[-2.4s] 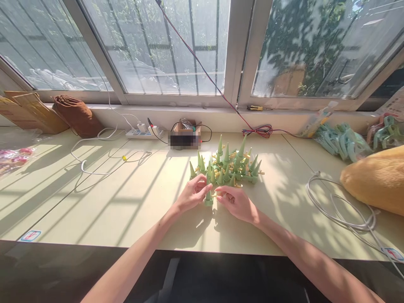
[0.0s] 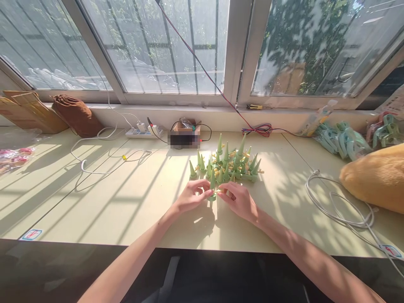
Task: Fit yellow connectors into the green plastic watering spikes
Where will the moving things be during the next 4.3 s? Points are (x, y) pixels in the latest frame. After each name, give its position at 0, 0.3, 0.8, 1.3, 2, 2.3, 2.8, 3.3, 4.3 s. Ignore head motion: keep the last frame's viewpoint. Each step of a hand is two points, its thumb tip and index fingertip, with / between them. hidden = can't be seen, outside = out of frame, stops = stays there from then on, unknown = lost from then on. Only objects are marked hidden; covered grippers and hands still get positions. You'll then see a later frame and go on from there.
right hand: (220, 193)/(219, 192) (221, 194)/(219, 199) (218, 196)/(223, 205) (220, 190)/(222, 199) (219, 197)/(222, 202) (218, 196)/(225, 204) (218, 193)/(223, 201) (220, 197)/(217, 198) (218, 197)/(224, 207)

